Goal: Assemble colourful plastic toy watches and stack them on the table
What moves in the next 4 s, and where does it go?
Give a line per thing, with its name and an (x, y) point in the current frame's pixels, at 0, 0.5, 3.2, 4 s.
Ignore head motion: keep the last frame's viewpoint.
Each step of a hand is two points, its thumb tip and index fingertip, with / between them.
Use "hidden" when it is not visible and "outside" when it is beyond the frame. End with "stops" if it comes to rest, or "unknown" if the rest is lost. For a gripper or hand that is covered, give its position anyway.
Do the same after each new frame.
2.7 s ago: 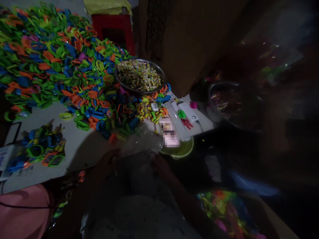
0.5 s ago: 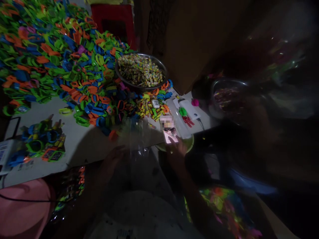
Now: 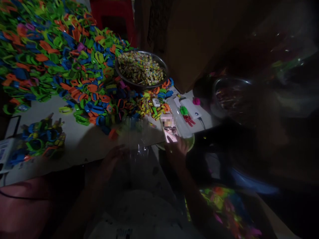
clear plastic bag: (137, 145) (136, 145) (139, 146) (146, 150)
left hand: (124, 150)/(124, 145) (123, 150)/(124, 145) (123, 158)/(124, 147) (138, 156)/(137, 144)
right hand: (166, 144)/(167, 136) (165, 145)/(168, 137) (148, 159)/(149, 162) (163, 137)/(177, 130)

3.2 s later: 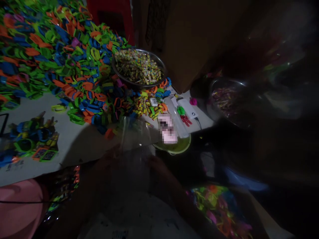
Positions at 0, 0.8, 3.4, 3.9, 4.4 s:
clear plastic bag: (136, 146) (143, 150) (163, 127) (161, 127) hidden
left hand: (119, 158)/(120, 147) (135, 156)/(134, 144) (158, 129)/(158, 127) (156, 129)/(156, 128) unknown
right hand: (145, 159)/(146, 162) (160, 137)/(174, 129) (162, 133)/(171, 126) (160, 130)/(172, 120) (159, 128)/(170, 120)

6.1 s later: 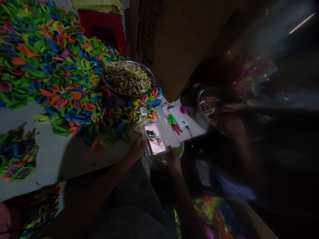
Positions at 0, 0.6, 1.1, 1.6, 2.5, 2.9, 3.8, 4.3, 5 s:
left hand: (145, 141)/(145, 142) (144, 141)/(147, 141) (163, 139)/(163, 132) (152, 134)/(156, 131) (159, 122)/(160, 122) (158, 122)/(161, 119) (153, 122)/(159, 119) (151, 130)/(156, 124) (109, 192)/(114, 183)
right hand: (167, 149)/(166, 150) (151, 145)/(164, 138) (171, 149)/(172, 145) (166, 149)/(167, 148) (161, 156)/(163, 157) (164, 157)/(162, 149) (166, 150)/(167, 145) (170, 150)/(173, 147) (158, 157)/(159, 151)

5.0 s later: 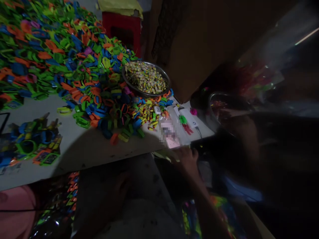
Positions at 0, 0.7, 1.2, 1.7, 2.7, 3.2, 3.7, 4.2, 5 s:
left hand: (129, 182)/(131, 174) (161, 169)/(164, 163) (173, 163)/(174, 163) (174, 165)/(175, 165) (161, 174)/(161, 168) (161, 172)/(161, 166) (181, 157)/(185, 156) (164, 169)/(164, 164) unknown
right hand: (172, 153)/(173, 148) (177, 161)/(173, 160) (179, 159)/(177, 160) (179, 160)/(176, 159) (179, 151)/(179, 145) (177, 145)/(175, 142) (179, 145)/(175, 145) (179, 144)/(174, 141) (180, 144)/(174, 142)

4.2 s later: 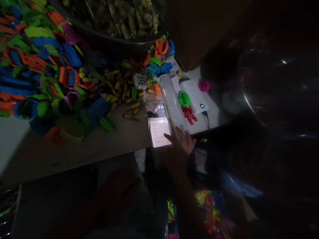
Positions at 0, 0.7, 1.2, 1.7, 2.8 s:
right hand: (168, 143)/(163, 135) (171, 145)/(162, 137) (174, 148)/(163, 144) (168, 144)/(162, 136) (169, 142)/(163, 133)

